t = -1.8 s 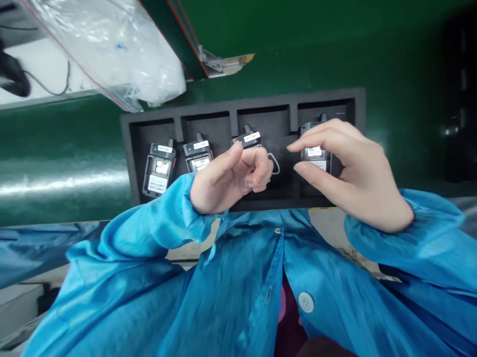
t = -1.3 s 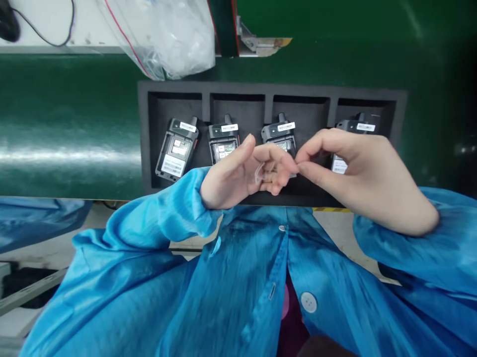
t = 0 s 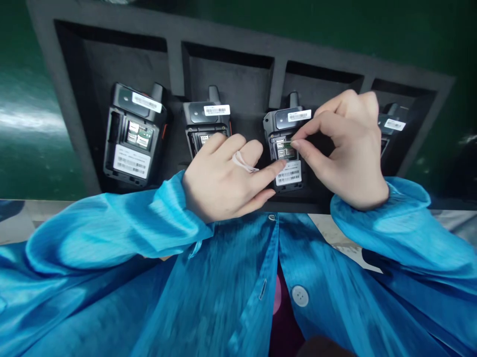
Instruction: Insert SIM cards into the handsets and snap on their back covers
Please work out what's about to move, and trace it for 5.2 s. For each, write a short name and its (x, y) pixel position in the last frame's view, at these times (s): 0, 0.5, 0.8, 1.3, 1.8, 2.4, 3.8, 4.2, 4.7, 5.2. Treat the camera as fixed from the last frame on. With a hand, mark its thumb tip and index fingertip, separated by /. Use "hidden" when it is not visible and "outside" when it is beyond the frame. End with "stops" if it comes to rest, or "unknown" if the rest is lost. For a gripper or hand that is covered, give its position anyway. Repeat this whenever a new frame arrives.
bunch of white rubber seal rings: (243, 163) (246, 168) (245, 165) (244, 170) (246, 153) (247, 166) (192, 210) (185, 213) (158, 224) (207, 202)
left hand: (268, 188)/(283, 161) (271, 194)/(286, 163) (273, 195)/(283, 160) (277, 206)/(280, 162) (280, 193)/(280, 146) (282, 209)/(283, 164) (153, 205)/(212, 189) (131, 192)/(198, 182) (93, 204)/(170, 158) (170, 213)/(204, 139)
right hand: (298, 139)/(299, 139) (314, 148)/(310, 135) (314, 175)/(298, 158) (308, 166)/(296, 138) (307, 167)/(300, 139) (306, 174)/(298, 147) (227, 194)/(233, 194) (219, 191)/(217, 181) (221, 209)/(246, 192) (232, 189)/(242, 180)

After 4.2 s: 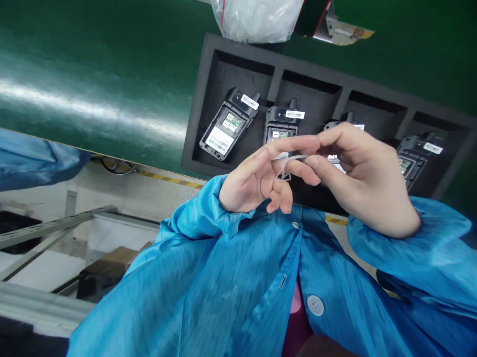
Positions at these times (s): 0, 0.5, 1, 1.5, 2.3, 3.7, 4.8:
bunch of white rubber seal rings: (283, 169) (288, 161) (298, 165) (317, 158) (253, 119) hidden (254, 135)
white rubber seal ring: hidden hidden hidden hidden (292, 155) (277, 148) (278, 139)
left hand: (268, 143)/(315, 141) (261, 140)/(317, 120) (293, 157)/(317, 120) (275, 151)/(287, 125) (286, 154)/(283, 157) unknown
right hand: (310, 157)/(309, 151) (309, 170)/(339, 155) (315, 160)/(322, 156) (318, 152)/(326, 161) (301, 143)/(294, 156) (285, 139)/(287, 144) (291, 130)/(294, 130)

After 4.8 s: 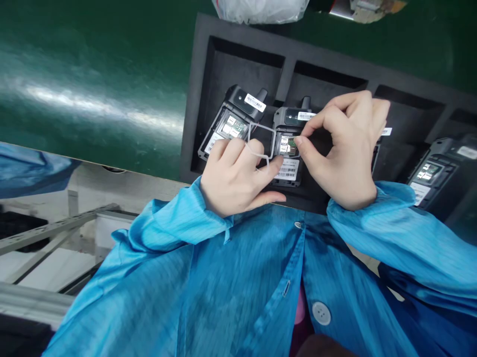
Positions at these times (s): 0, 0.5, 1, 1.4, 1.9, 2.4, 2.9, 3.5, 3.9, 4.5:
bunch of white rubber seal rings: (261, 142) (260, 146) (258, 145) (260, 133) (262, 158) (246, 176) (115, 149) (159, 150) (184, 163) (193, 161)
white rubber seal ring: hidden hidden hidden hidden hidden (284, 189) (247, 141) (232, 128) (236, 136) (237, 134)
left hand: (285, 208)/(285, 157) (284, 209)/(286, 157) (284, 204)/(279, 154) (292, 193)/(285, 135) (284, 225)/(283, 211) (249, 241)/(264, 237) (192, 146)/(194, 129) (199, 152)/(204, 143) (210, 164)/(224, 145) (218, 164)/(232, 141)
right hand: (305, 136)/(308, 134) (308, 136)/(315, 128) (315, 179)/(296, 159) (319, 161)/(300, 137) (318, 170)/(302, 156) (298, 188)/(303, 190) (263, 139)/(267, 143) (240, 125)/(250, 127) (250, 123)/(259, 126) (254, 126)/(260, 120)

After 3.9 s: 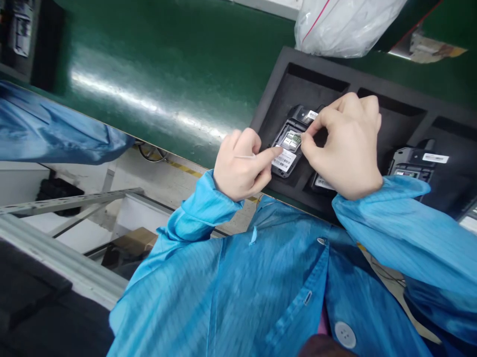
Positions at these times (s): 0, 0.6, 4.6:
left hand: (265, 161)/(279, 147) (269, 163)/(286, 145) (441, 237)/(445, 210)

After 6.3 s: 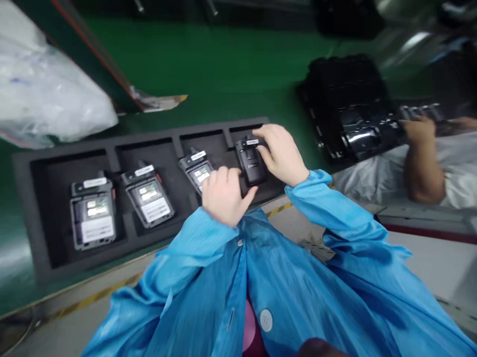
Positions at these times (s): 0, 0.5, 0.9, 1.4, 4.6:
black molded plastic tray: (350, 102) (368, 100) (402, 100) (418, 218) outside
left hand: (254, 186)/(240, 174) (256, 197)/(249, 186) (302, 196)/(299, 193) (359, 219)/(332, 218) (325, 218)/(321, 212)
right hand: (267, 144)/(260, 132) (335, 122)/(346, 109) (383, 143)/(373, 138) (377, 261)/(373, 269) (431, 348)/outside

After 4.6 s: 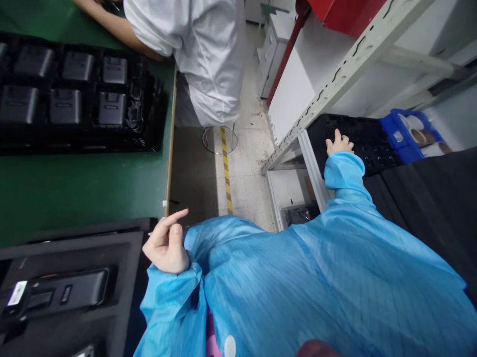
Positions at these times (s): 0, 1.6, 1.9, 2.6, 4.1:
black handset back cover: (112, 108) (112, 108) (73, 165) outside outside
left hand: (177, 222)/(182, 209) outside outside outside outside

